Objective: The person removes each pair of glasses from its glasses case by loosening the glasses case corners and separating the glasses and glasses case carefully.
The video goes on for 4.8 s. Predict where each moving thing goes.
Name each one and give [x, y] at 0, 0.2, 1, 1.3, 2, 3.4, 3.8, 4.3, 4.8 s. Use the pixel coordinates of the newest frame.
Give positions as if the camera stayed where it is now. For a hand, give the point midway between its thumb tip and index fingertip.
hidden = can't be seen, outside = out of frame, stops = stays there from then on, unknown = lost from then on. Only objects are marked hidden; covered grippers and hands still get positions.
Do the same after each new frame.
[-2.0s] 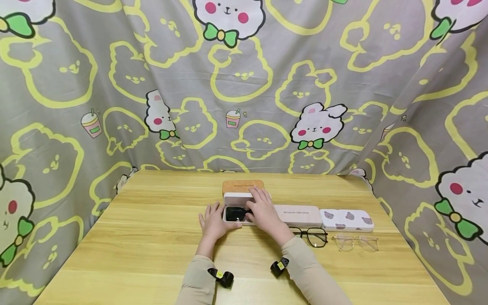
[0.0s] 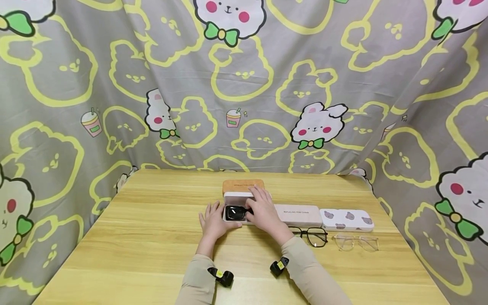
black sunglasses: [242, 213] [242, 212] [243, 209] [243, 209] [244, 209] [246, 224] [244, 228] stops
right hand: [249, 214] [249, 213] [248, 211] [248, 211] [250, 210] [253, 225] [252, 230] stops

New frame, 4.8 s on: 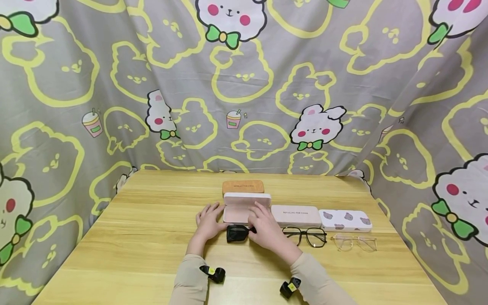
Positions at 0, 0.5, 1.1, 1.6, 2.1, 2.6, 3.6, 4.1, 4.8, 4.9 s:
right hand: [252, 233] [252, 233] [253, 232] [252, 232] [251, 233] [250, 232] [256, 218] [258, 211] [256, 193] [256, 191]

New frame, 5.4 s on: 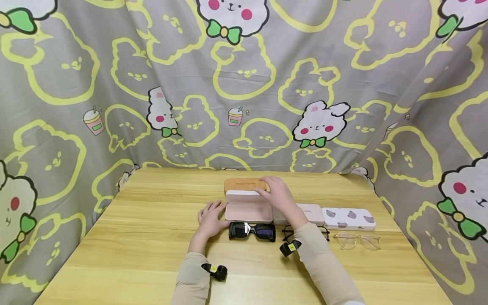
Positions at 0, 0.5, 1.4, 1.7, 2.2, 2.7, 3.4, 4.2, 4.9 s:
right hand: [257, 185] [258, 186] [256, 195] [256, 194] [255, 197] [254, 201] [254, 206] [253, 212] [253, 213]

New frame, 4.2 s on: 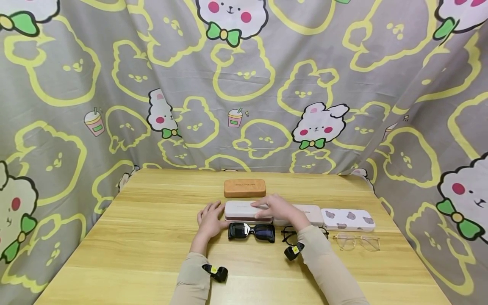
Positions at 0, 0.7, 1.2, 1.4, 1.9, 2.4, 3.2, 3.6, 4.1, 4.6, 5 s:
left hand: [228, 214] [229, 215] [229, 215] [229, 215] [229, 215] [227, 214] [224, 197] [228, 188] stops
right hand: [252, 212] [252, 214] [252, 216] [252, 216] [252, 216] [253, 214] [256, 194] [256, 185] stops

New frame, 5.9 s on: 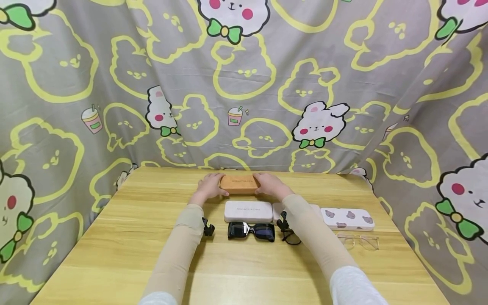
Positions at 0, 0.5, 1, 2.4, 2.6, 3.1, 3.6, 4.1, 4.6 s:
orange glasses case: [239, 184] [233, 181] [225, 183] [199, 200] [197, 201] [197, 205] [197, 208] stops
left hand: [227, 184] [220, 182] [210, 185] [183, 199] [182, 201] [182, 204] [183, 208] stops
right hand: [254, 185] [249, 182] [241, 185] [216, 203] [214, 204] [214, 208] [214, 211] stops

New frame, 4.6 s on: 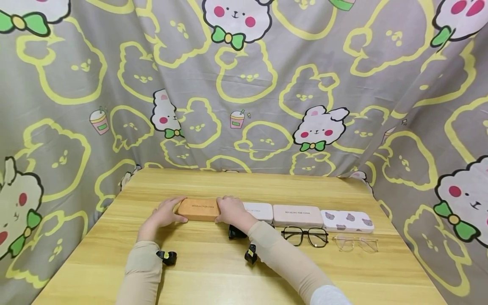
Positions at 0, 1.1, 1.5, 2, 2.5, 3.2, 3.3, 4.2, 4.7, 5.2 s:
right hand: [216, 214] [208, 212] [202, 213] [203, 213] [205, 215] [205, 212] [205, 212] [203, 201] [205, 196] [202, 195]

